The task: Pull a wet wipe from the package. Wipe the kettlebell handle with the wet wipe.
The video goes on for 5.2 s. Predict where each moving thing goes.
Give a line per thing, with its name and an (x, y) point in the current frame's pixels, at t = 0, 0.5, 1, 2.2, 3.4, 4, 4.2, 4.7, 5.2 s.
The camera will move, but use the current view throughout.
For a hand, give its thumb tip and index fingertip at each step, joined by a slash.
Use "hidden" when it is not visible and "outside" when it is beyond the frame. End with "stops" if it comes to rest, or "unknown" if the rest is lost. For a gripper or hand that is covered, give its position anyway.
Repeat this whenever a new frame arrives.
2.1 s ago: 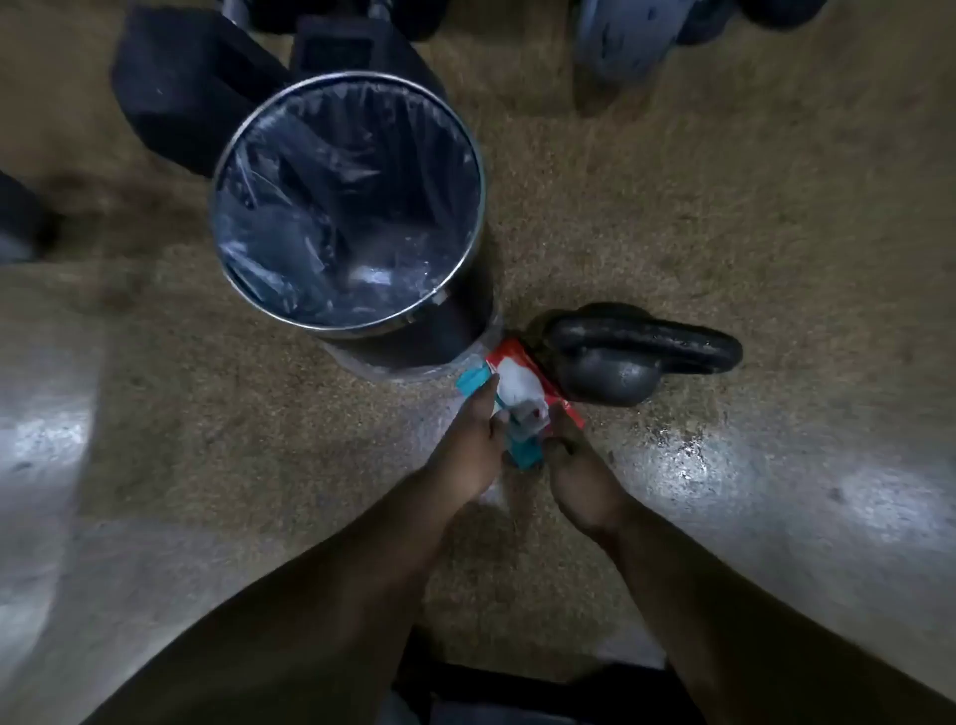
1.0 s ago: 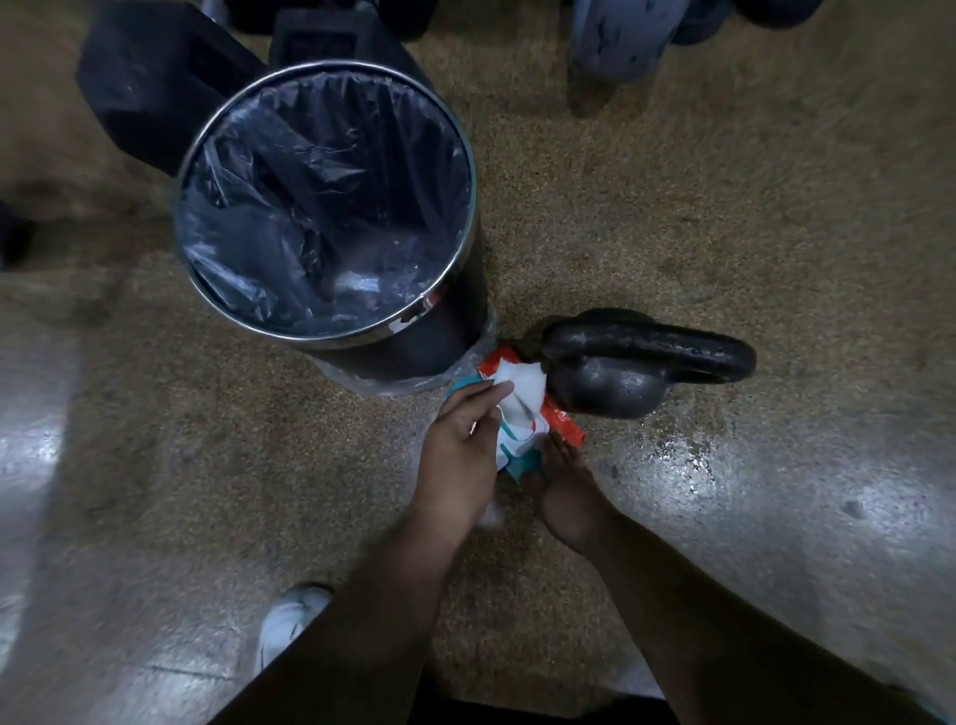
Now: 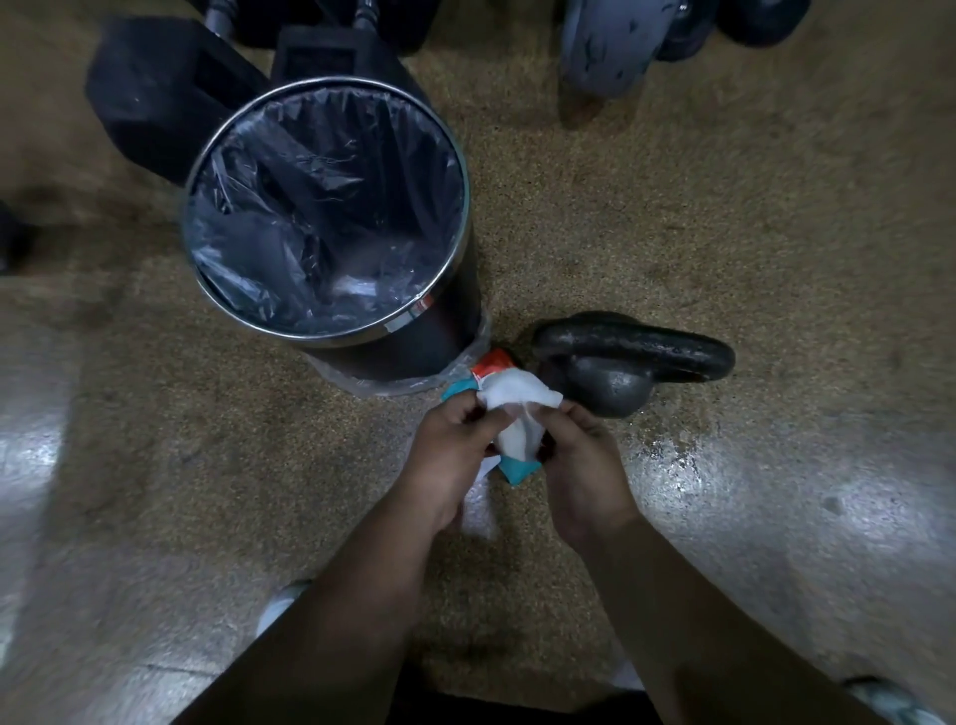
white wet wipe: (518, 407) (518, 410) (525, 404) (542, 370) stops
left hand: (511, 409)/(518, 405) (502, 408)/(519, 406) (514, 412)/(520, 400) (535, 367)/(536, 360) (534, 368)/(540, 363) (537, 372)/(537, 365) (536, 366)/(545, 366) (542, 375)/(534, 362) (540, 371)/(544, 362)
right hand: (529, 412)/(523, 404) (529, 411)/(523, 396) (546, 409)/(548, 399) (563, 446)/(593, 368) (571, 452)/(598, 374) (573, 458)/(594, 378) (573, 461)/(592, 381) (579, 458)/(594, 378) (574, 464)/(593, 384)

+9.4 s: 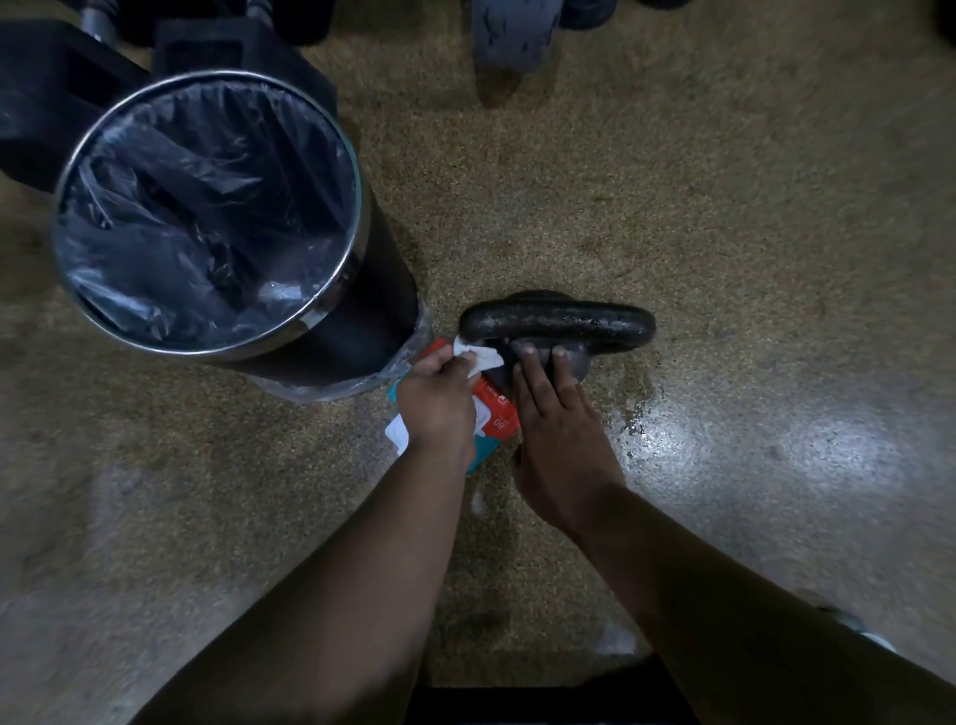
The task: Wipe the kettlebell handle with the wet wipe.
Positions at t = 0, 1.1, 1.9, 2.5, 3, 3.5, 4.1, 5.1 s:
left hand: (468, 358)/(461, 348) (464, 355)/(463, 343) (458, 351)/(456, 341) (464, 351)/(459, 344) (461, 355)/(457, 345) (460, 343)/(466, 336) (452, 345)/(456, 333) (459, 346)/(468, 326)

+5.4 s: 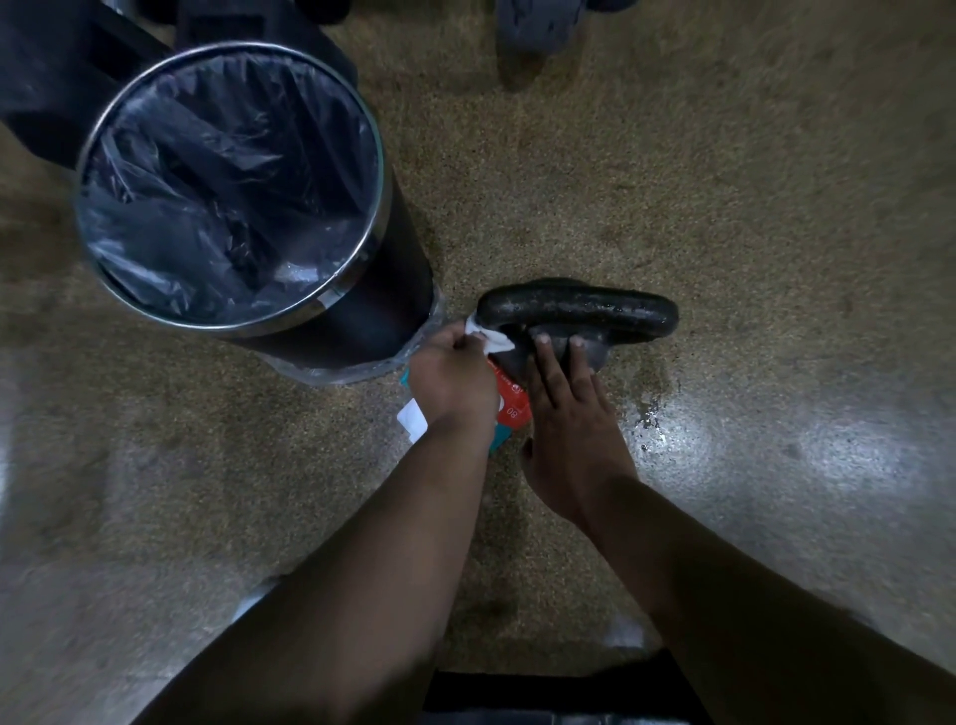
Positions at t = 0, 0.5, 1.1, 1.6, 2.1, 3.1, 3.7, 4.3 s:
left hand: (476, 330)/(488, 324) (466, 324)/(483, 320) (470, 329)/(499, 319) (468, 325)/(491, 312) (474, 329)/(494, 321) (463, 320)/(477, 304) (465, 326)/(495, 316) (465, 321)/(491, 313)

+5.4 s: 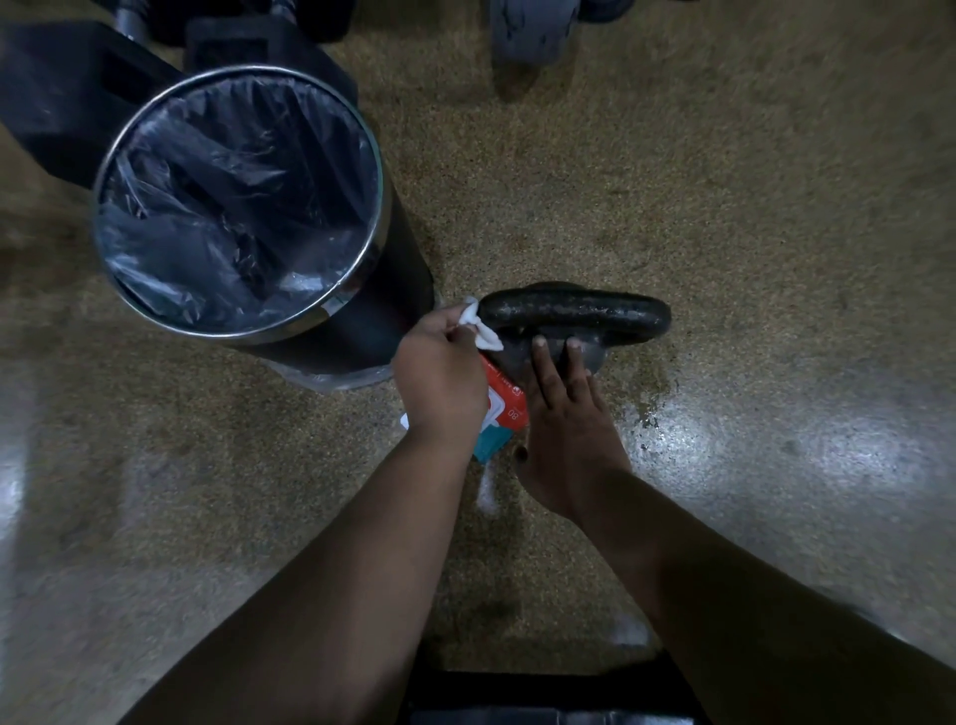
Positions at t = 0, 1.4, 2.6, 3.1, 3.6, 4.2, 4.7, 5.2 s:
left hand: (464, 325)/(489, 319) (459, 316)/(478, 300) (461, 309)/(479, 288) (460, 306)/(478, 282) (462, 309)/(480, 284) (465, 317)/(478, 294) (460, 308)/(474, 281) (464, 310)/(477, 285)

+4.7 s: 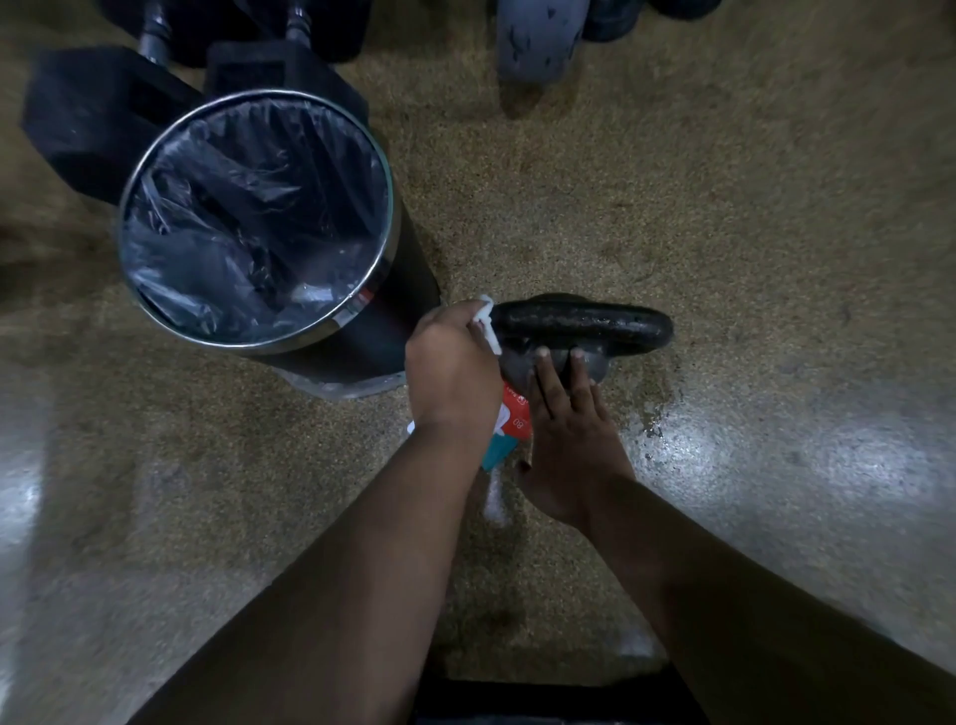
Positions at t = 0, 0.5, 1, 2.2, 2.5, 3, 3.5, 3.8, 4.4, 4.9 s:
white wet wipe: (487, 321) (491, 323) (496, 320) (497, 319) (503, 314) (497, 318) (503, 316) (500, 310) (515, 312) (514, 311)
left hand: (466, 320)/(480, 293) (470, 322)/(482, 298) (478, 317)/(491, 295) (481, 302)/(494, 294) (486, 304)/(498, 291) (481, 305)/(494, 294) (486, 313)/(502, 302) (484, 301)/(501, 289) (501, 317)/(516, 301) (495, 309)/(511, 296)
right hand: (514, 452)/(539, 359) (509, 453)/(539, 360) (511, 452)/(538, 360) (510, 456)/(541, 359) (506, 455)/(539, 360) (501, 456)/(538, 359) (496, 455)/(538, 359) stops

